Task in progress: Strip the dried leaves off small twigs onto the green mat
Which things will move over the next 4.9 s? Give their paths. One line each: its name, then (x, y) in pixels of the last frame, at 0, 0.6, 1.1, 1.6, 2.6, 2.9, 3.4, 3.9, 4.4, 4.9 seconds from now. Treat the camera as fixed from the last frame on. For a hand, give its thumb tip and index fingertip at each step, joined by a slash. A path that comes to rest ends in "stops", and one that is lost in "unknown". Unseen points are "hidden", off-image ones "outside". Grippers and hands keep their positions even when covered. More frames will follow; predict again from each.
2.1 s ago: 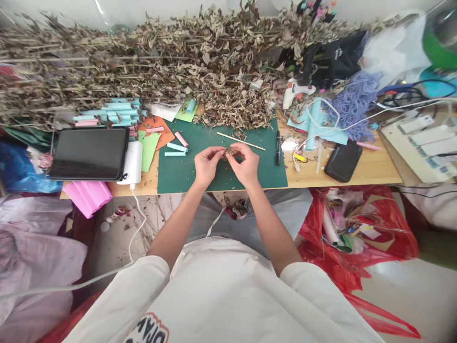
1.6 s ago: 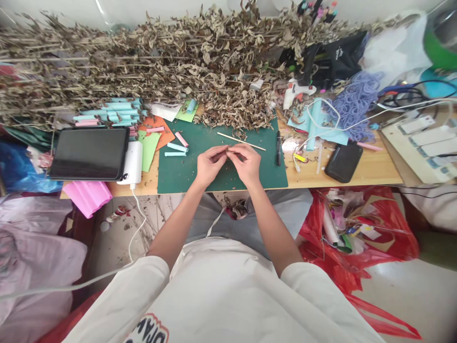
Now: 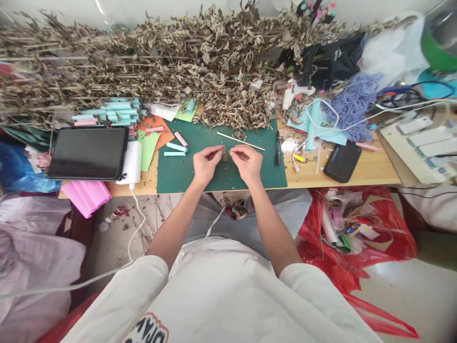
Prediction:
small dried leafy twig: (224, 150) (228, 151) (226, 150) (227, 152) (227, 153) (227, 151) (234, 153) (233, 154) (238, 159) (252, 145)
left hand: (224, 152)/(224, 147) (227, 154)/(227, 149) (225, 151)/(225, 147) (227, 154)/(227, 150) (224, 152)/(222, 151) (225, 151)/(224, 149) (223, 153)/(222, 151) (216, 155)/(223, 148) (230, 168)/(231, 151) (233, 162)/(235, 150)
right hand: (231, 153)/(229, 152) (229, 153)/(227, 152) (228, 152)/(228, 150) (229, 154)/(225, 155) (231, 153)/(229, 153) (229, 153)/(226, 151) (233, 153)/(229, 152) (239, 156)/(228, 150) (244, 157)/(236, 154) (250, 143)/(246, 140)

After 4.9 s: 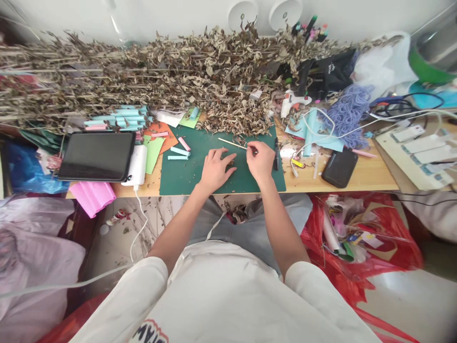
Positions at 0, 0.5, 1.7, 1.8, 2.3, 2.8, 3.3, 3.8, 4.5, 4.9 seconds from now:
small dried leafy twig: (252, 151) (244, 120) (250, 124) (249, 123) hidden hidden hidden hidden hidden hidden
small dried leafy sprig: hidden hidden hidden hidden hidden hidden hidden hidden (266, 92) (237, 129)
left hand: (234, 167)/(235, 155) (220, 166)/(225, 160) (235, 179)/(242, 158) (232, 171)/(238, 151) (218, 159)/(222, 146) (218, 159)/(223, 146) (221, 160)/(224, 145) (218, 159)/(220, 143) (217, 158)/(218, 142) (232, 140)/(233, 126)
right hand: (250, 148)/(246, 146) (242, 120)/(238, 122) (247, 123)/(243, 123) (246, 122)/(243, 121) (248, 102)/(248, 103) (240, 108)/(240, 106) (256, 93)/(262, 80) unknown

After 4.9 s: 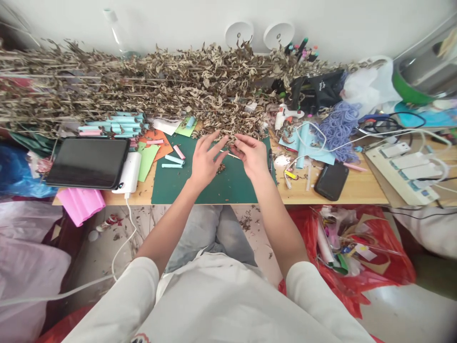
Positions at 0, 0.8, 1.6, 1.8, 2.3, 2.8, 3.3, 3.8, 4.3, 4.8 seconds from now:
small dried leafy sprig: (231, 141) (225, 148) (216, 159) (215, 156) (217, 160) (213, 155) (220, 159) (222, 163) (222, 163) (221, 166)
left hand: (226, 152)/(227, 138) (226, 150)/(227, 146) (217, 162)/(216, 156) (216, 158)/(215, 154) (218, 164)/(216, 156) (212, 156)/(210, 152) (222, 158)/(220, 154) (226, 165)/(224, 161) (225, 164)/(223, 163) (225, 166)/(223, 165)
right hand: (234, 139)/(235, 136) (224, 151)/(227, 150) (218, 161)/(218, 159) (212, 169)/(215, 155) (219, 160)/(218, 155) (225, 153)/(216, 151) (222, 162)/(223, 151) (227, 165)/(224, 163) (228, 165)/(226, 160) (229, 166)/(225, 166)

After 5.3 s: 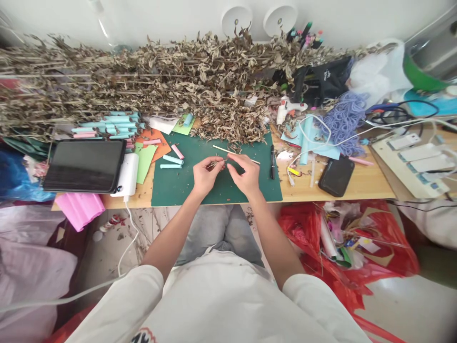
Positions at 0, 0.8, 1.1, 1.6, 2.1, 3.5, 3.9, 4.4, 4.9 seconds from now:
right hand: (230, 164)/(226, 157) (233, 161)/(227, 159) (229, 165)/(225, 160) (230, 165)/(226, 166) (235, 164)/(231, 164) (234, 163)/(230, 164) (231, 163)/(228, 160) (230, 165)/(226, 165) (231, 166)/(228, 167)

